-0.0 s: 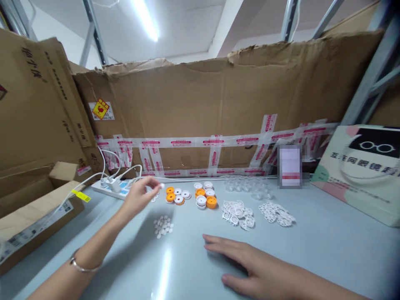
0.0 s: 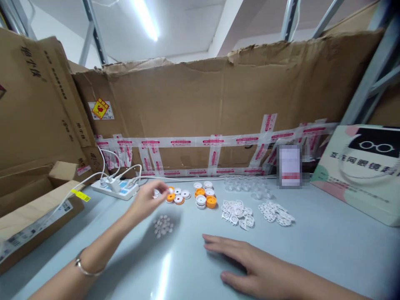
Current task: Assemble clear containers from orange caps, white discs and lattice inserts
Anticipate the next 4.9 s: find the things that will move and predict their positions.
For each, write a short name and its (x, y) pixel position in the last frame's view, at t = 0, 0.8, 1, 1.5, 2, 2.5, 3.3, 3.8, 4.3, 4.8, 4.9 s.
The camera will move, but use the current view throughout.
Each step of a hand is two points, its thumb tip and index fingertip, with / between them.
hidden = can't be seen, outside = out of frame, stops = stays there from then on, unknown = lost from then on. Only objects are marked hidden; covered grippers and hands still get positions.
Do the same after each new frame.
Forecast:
small white disc with center pin: (169, 191) (210, 231) (207, 230) (207, 230) (207, 230) hidden hidden hidden hidden hidden hidden
orange cap: (171, 197) (171, 197) (171, 197) (171, 197) (172, 195) (208, 224) (210, 229) stops
left hand: (167, 192)/(166, 193) (206, 230)/(207, 229) (205, 259)/(218, 249) (186, 243)/(199, 233) (170, 198)/(172, 200) (203, 231)/(206, 233) (202, 233)/(209, 232) (139, 213)/(142, 214) (143, 209)/(144, 212) stops
right hand: (227, 283)/(205, 249) (225, 271)/(209, 262) (227, 275)/(206, 263) (224, 272)/(205, 255) unknown

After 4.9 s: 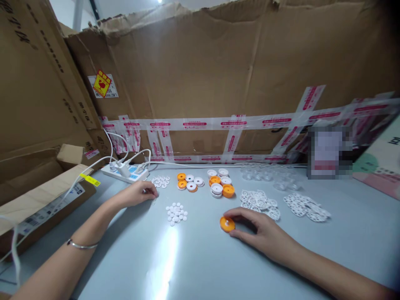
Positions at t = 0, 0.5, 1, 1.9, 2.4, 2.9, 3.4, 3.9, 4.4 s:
left hand: (156, 197)/(156, 198) (154, 196)/(156, 198) (156, 195)/(155, 199) (225, 208)/(221, 214) (231, 215)/(229, 220) (230, 214)/(229, 220) (230, 221)/(231, 222) stops
right hand: (230, 230)/(223, 219) (230, 231)/(224, 214) (232, 227)/(225, 214) (235, 220)/(233, 217) (232, 219)/(231, 223) (231, 218)/(233, 222) (231, 220)/(232, 226) (236, 231)/(233, 222) (236, 235)/(232, 225)

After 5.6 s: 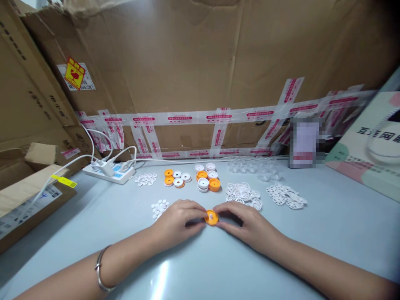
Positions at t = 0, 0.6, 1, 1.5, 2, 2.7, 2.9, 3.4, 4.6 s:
left hand: (204, 224)/(213, 220) (207, 225)/(215, 219) (207, 224)/(215, 218) (206, 223)/(215, 218) (206, 222)/(216, 220) (206, 222)/(216, 220) (206, 223)/(216, 220) (205, 223)/(215, 222) (160, 205)/(168, 209)

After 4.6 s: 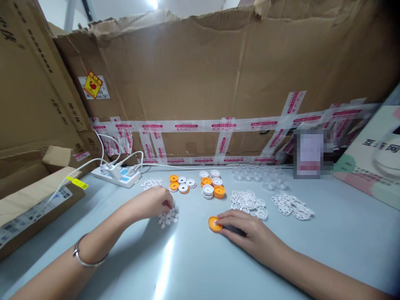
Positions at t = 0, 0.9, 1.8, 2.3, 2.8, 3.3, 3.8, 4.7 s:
left hand: (166, 209)/(174, 214) (210, 224)/(211, 227) (187, 203)/(191, 208) (174, 213)/(180, 219) (179, 215)/(182, 219) (191, 215)/(191, 220) (216, 237)/(222, 233) (208, 229)/(217, 231)
right hand: (222, 229)/(214, 227) (221, 230)/(216, 227) (221, 230)/(216, 224) (221, 232)/(216, 223) (221, 232)/(217, 223) (230, 230)/(223, 228) (229, 231)/(220, 231) (225, 227)/(216, 228)

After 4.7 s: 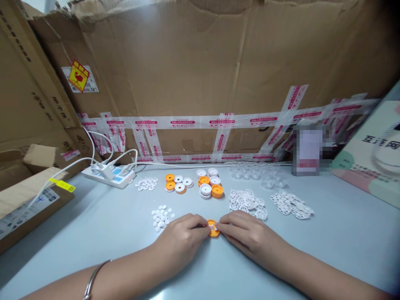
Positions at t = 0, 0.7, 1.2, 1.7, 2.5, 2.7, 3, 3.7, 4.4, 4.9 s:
small white round insert: (216, 227) (216, 228) (216, 228) (216, 228) (217, 230) (218, 231) (218, 231) (219, 228) (221, 223) (222, 221)
shallow white cap: (179, 187) (179, 187) (179, 187) (179, 187) (179, 187) (179, 187) (181, 187) (183, 187) (207, 213) (207, 210)
left hand: (206, 233)/(215, 235) (207, 232)/(215, 236) (205, 232)/(217, 233) (208, 235)/(211, 227) (178, 190)/(181, 188) (172, 185)/(175, 184) (180, 190)/(182, 192) (180, 190)/(181, 192) (206, 217)/(210, 196) (204, 217)/(211, 204)
right hand: (224, 231)/(214, 231) (224, 235)/(215, 233) (226, 229)/(214, 230) (219, 236)/(211, 225) (218, 237)/(208, 228) (219, 238)/(209, 228) (220, 240)/(210, 229) (215, 239)/(215, 222) (215, 230)/(209, 215) (217, 229)/(210, 212)

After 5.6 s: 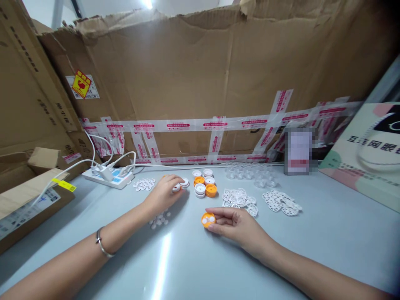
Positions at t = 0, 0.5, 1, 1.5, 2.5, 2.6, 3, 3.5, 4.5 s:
deep white cap: (200, 189) (200, 188) (200, 209) (203, 216) (206, 221) (207, 221) (206, 222) (207, 222) (194, 215)
left hand: (184, 189)/(187, 185) (198, 191)/(198, 194) (200, 212)/(204, 197) (200, 221)/(207, 209) (202, 227)/(211, 215) (202, 228)/(212, 215) (203, 227)/(212, 216) (204, 231)/(212, 218) (194, 225)/(202, 212)
right hand: (206, 227)/(203, 211) (206, 227)/(203, 212) (208, 226)/(201, 212) (207, 227)/(201, 212) (206, 231)/(200, 214) (206, 232)/(200, 217) (207, 232)/(200, 217) (207, 233)/(203, 216) (263, 188)/(265, 190)

